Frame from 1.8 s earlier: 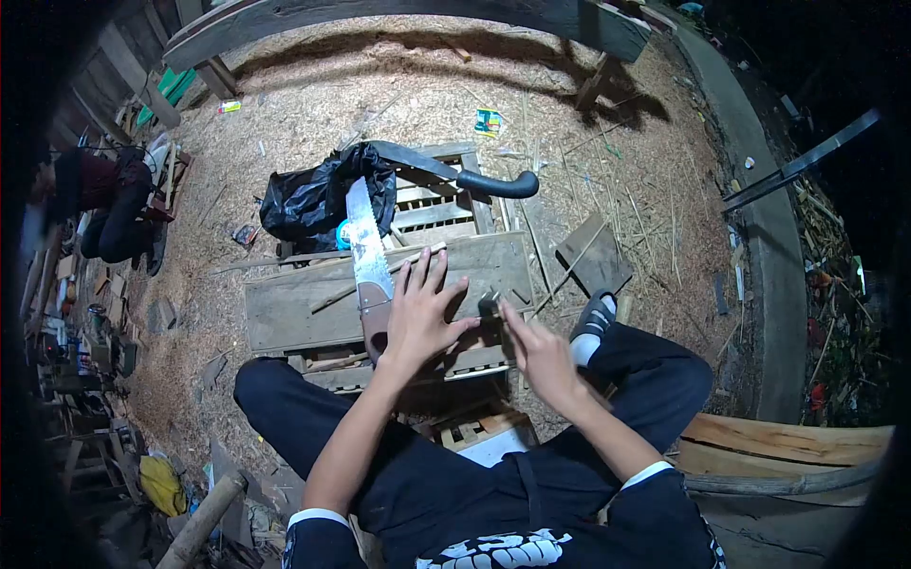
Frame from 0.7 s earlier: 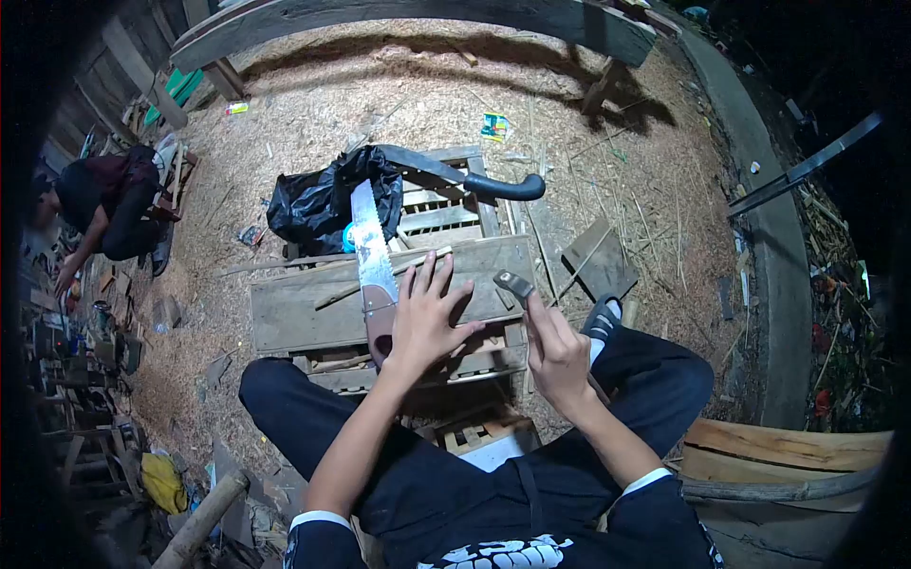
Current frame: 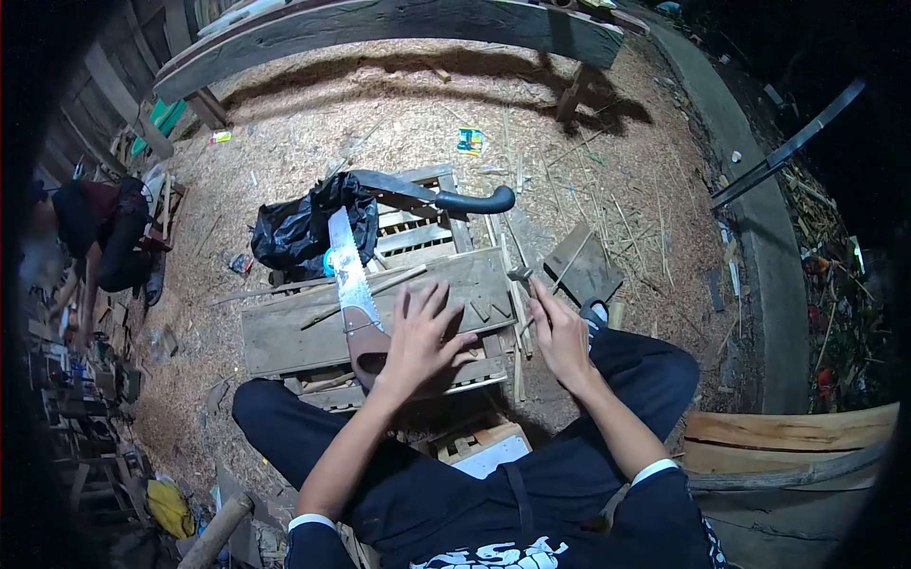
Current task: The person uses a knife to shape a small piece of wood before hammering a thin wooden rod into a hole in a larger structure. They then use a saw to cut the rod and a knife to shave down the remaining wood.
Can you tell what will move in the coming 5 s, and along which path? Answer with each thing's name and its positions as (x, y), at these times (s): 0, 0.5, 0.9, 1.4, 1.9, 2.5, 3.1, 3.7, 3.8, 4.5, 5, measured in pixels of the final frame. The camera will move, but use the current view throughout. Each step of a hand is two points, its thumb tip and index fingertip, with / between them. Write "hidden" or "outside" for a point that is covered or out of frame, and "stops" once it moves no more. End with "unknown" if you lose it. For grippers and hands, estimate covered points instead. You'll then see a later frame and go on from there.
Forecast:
hammer with wooden handle: (538, 296) (524, 305) (521, 305) (522, 308) (510, 298) (479, 294) (469, 295) (477, 298) (477, 299) (474, 294) (482, 295)
hand saw with brown handle: (354, 290) (354, 290) (354, 290) (354, 290) (349, 273) (352, 279) (355, 280) (370, 290) (360, 292) (337, 300) (337, 300)
long bamboo stick: (373, 292) (373, 292) (373, 292) (373, 292) (373, 292) (366, 305) (376, 310) (400, 318) (412, 320) (441, 349) (447, 353)
left hand: (470, 335)/(459, 301) (480, 318)/(469, 295) (482, 319)/(470, 297) (485, 318)/(482, 301) (396, 302)/(390, 278) (393, 303)/(396, 284) (393, 335)/(380, 293) (380, 355)/(371, 332) (371, 353)/(368, 334) (447, 357)/(443, 335) (460, 346)/(462, 311)
right hand: (532, 302)/(531, 270) (507, 307)/(515, 296) (497, 307)/(503, 306) (501, 308)/(504, 301) (512, 307)/(513, 278) (483, 301)/(472, 277) (453, 294)/(452, 273) (445, 327)/(447, 317) (458, 329)/(460, 319) (471, 329)/(458, 318) (492, 308)/(496, 289)

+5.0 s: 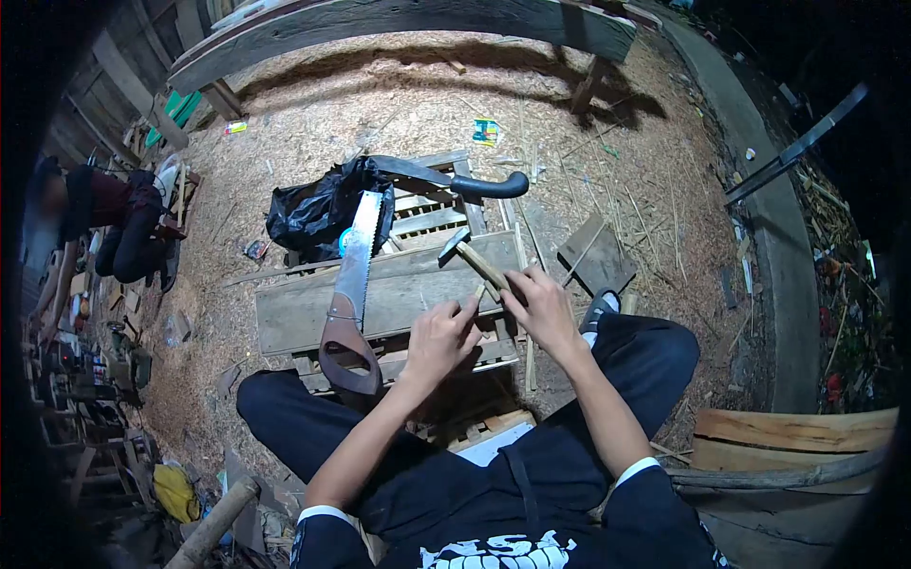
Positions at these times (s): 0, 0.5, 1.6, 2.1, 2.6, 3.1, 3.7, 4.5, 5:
hammer with wooden handle: (495, 277) (500, 275) (501, 277) (492, 284) (464, 298) (461, 288) stops
hand saw with brown handle: (352, 280) (352, 280) (352, 280) (352, 280) (352, 280) (357, 287) (352, 280) (351, 252) (348, 254)
long bamboo stick: (460, 334) (454, 347) (457, 340) (441, 322) (442, 339) (426, 298) (411, 274) (412, 265) (427, 283)
wide grey wooden plank: (391, 294) (391, 294) (391, 294) (391, 294) (391, 294) (391, 294) (383, 303) (382, 277) (386, 277)
left hand: (473, 327)/(475, 292) (474, 314)/(478, 290) (478, 305)/(475, 289) (457, 282)/(452, 276) (443, 283)/(442, 275) (375, 347)/(327, 301) (332, 364)/(322, 310) (321, 322)/(318, 281) (337, 335)/(331, 308)
right hand: (505, 290)/(509, 271) (510, 285)/(513, 267) (511, 294)/(510, 264) (496, 299)/(502, 273) (441, 341)/(449, 323) (420, 303)/(424, 280) (409, 333)/(380, 299) (422, 306)/(393, 282) (433, 347)/(417, 335)

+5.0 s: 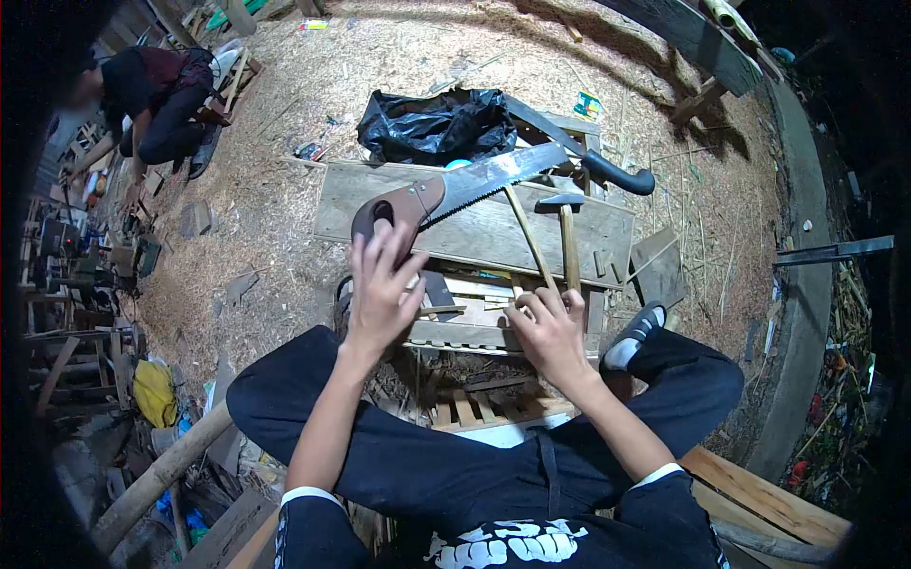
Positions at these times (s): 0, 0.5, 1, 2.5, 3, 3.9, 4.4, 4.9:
short thin bamboo strip: (438, 309) (438, 309) hidden (503, 311) (536, 317) (546, 314) (539, 300) (537, 298)
left hand: (418, 279)/(424, 247) (410, 310)/(414, 286) (403, 316)/(409, 272) (503, 297)/(496, 262) (542, 301)/(539, 279) (554, 295)/(549, 289) (549, 285)/(542, 276) (550, 276)/(542, 265)
right hand: (525, 321)/(513, 305) (514, 313)/(521, 298) (451, 317)/(459, 311) (504, 355)/(509, 336) (528, 355)/(534, 332) (547, 332)/(548, 313) (582, 303)/(605, 266) (558, 308)/(585, 260)

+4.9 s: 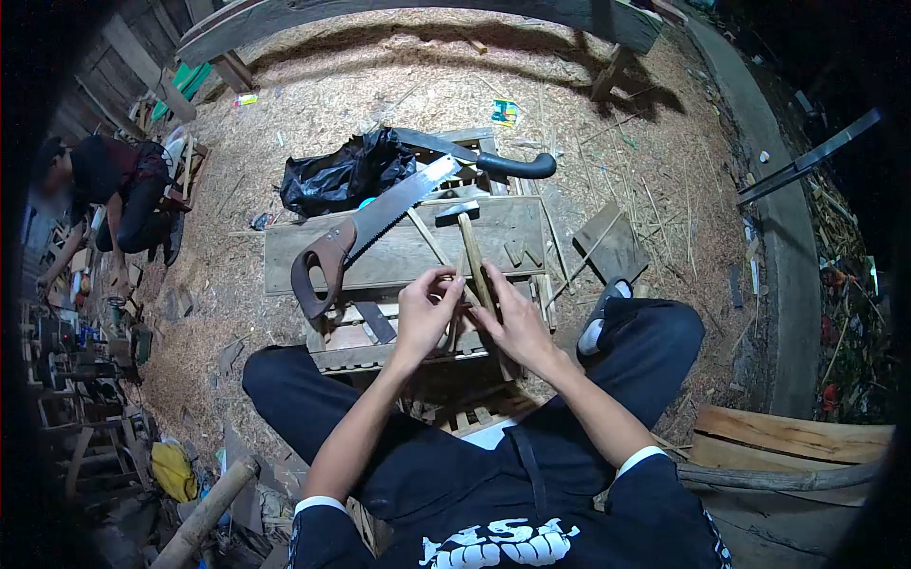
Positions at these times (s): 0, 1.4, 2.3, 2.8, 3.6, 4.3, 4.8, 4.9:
hammer with wooden handle: (478, 277) (447, 285) (446, 288) (424, 262) (417, 281) (440, 273) (429, 269) (424, 268)
hand saw with brown handle: (366, 223) (366, 223) (366, 223) (366, 223) (381, 226) (560, 199) (539, 202) (543, 203)
long bamboo stick: (440, 253) (440, 253) (440, 253) (440, 253) (440, 253) (398, 260) (418, 250) (419, 249)
short thin bamboo strip: (455, 302) (443, 296) (425, 270) (330, 283) (309, 334) hidden hidden hidden
left hand: (460, 278)/(455, 270) (444, 280)/(440, 270) (427, 262)/(421, 253) (327, 270)/(322, 268) (299, 313)/(310, 308) (451, 291)/(428, 280) (426, 293)/(408, 270) (420, 293)/(408, 269)
right hand: (479, 305)/(490, 254) (472, 312)/(471, 267) (458, 287)/(463, 253) (407, 285)/(410, 238) (325, 324)/(332, 282) (561, 282)/(571, 255) (558, 290)/(558, 243) (558, 291)/(558, 245)

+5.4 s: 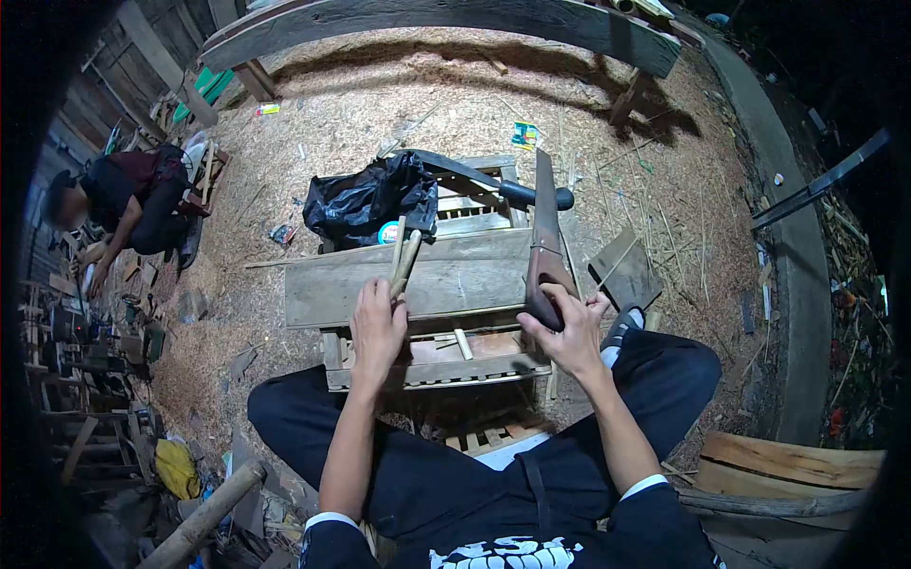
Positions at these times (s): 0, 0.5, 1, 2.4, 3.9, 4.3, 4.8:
hammer with wooden handle: (400, 282) (408, 278) (401, 307) stops
hand saw with brown handle: (545, 239) (555, 239) (560, 248) (561, 260) (518, 296) stops
long bamboo stick: (394, 267) (397, 259) (392, 288) stops
short thin bamboo strip: hidden hidden (493, 297) (525, 306) (517, 271) (518, 267) (521, 264)
left hand: (400, 295)/(389, 284) (416, 290)/(405, 280) (492, 304)/(487, 292) (503, 298)/(500, 286) (502, 309)/(497, 295) (502, 301)/(499, 292) (505, 294)/(500, 287)
right hand: (523, 312)/(541, 286) (550, 301)/(561, 290) (578, 307)/(584, 301) (582, 314)/(588, 310) (546, 372)/(544, 371) (537, 364)/(549, 372) (539, 360)/(545, 374)

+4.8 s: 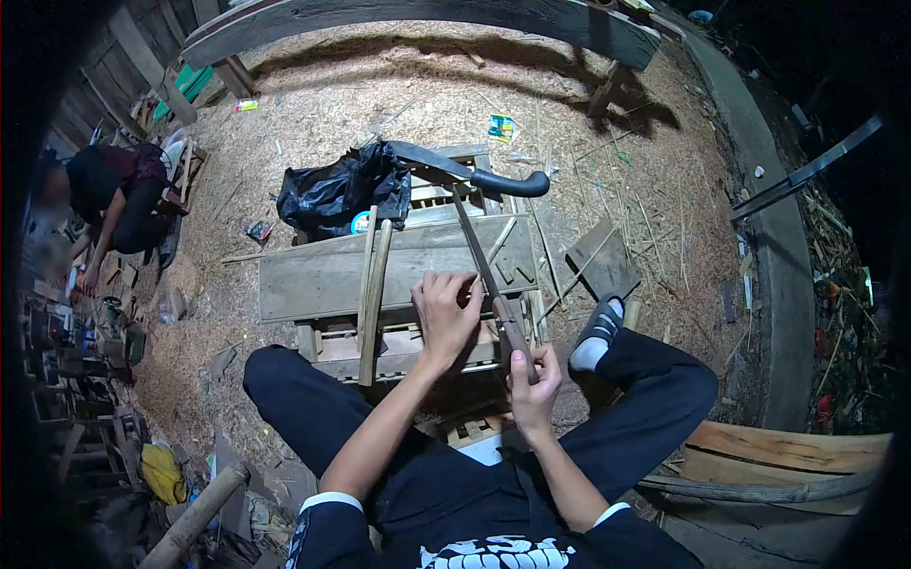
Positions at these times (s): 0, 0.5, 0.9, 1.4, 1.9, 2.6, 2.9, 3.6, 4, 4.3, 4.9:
hand saw with brown handle: (492, 287) (493, 292) (493, 293) (493, 298) (497, 303) (495, 303) (497, 301) (496, 308) (498, 310) stops
right hand: (515, 347)/(521, 362) (517, 352)/(527, 366) (514, 356)/(522, 369) (515, 359)/(526, 373) (517, 363)/(528, 378) (515, 366)/(525, 381) (517, 362)/(528, 377) (514, 375)/(523, 389) (513, 375)/(522, 391) (512, 376)/(523, 391) (515, 383)/(524, 398)

